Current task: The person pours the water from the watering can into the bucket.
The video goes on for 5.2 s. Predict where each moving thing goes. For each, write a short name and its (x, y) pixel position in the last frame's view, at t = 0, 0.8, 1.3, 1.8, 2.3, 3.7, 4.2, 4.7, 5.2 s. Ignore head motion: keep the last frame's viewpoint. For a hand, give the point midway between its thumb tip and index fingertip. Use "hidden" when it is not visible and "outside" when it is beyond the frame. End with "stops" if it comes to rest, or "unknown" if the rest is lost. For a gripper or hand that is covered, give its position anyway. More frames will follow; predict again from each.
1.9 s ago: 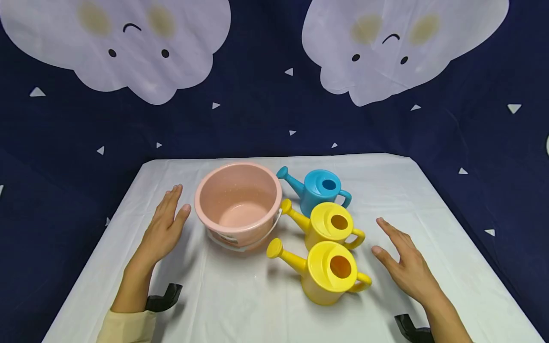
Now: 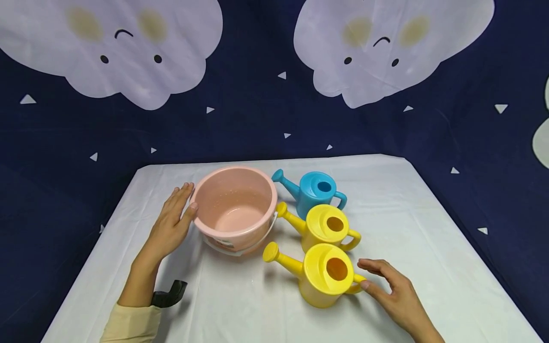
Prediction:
right hand: (362, 272) (355, 278) (354, 281) (354, 281) (353, 281) (354, 280) (358, 280) (361, 277) (361, 273)

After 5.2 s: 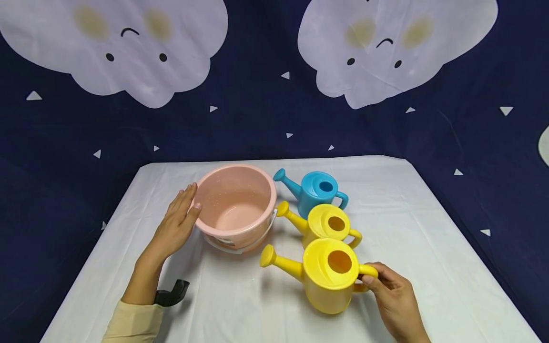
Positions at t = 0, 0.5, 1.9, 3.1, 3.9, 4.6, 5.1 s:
yellow plastic watering can: (328, 275) (333, 268) (332, 224) (320, 197) (314, 187) (312, 178) (311, 175)
right hand: (362, 272) (369, 262) (369, 217) (356, 187) (349, 174) (343, 165) (340, 160)

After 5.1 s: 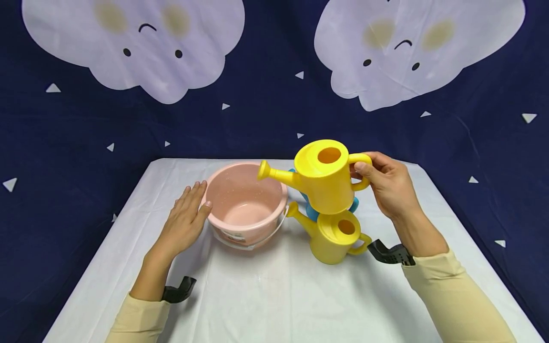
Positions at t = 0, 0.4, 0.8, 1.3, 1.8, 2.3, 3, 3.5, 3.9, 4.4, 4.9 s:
yellow plastic watering can: (324, 176) (324, 176) (323, 174) (322, 172) (322, 170) (320, 168) (317, 167) stops
right hand: (355, 163) (353, 161) (349, 158) (346, 153) (344, 149) (341, 146) (336, 142) (333, 142) stops

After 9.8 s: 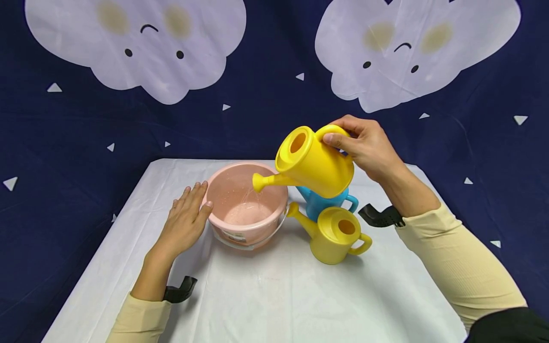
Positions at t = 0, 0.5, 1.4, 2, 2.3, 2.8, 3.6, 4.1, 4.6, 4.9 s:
right hand: (324, 136) (324, 136) (323, 136) (322, 135) (321, 135) (318, 135) (317, 135) (317, 135) (314, 134) (311, 134)

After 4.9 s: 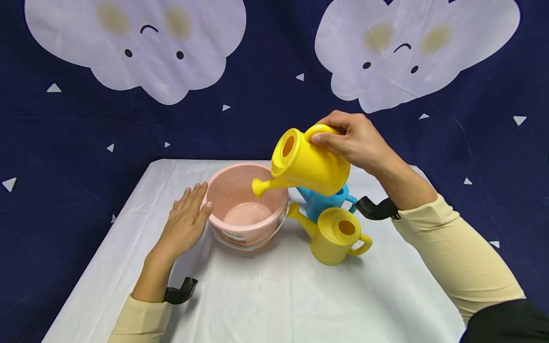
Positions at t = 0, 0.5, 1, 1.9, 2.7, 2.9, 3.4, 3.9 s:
right hand: (312, 135) (308, 134) (305, 135) (297, 133) stops

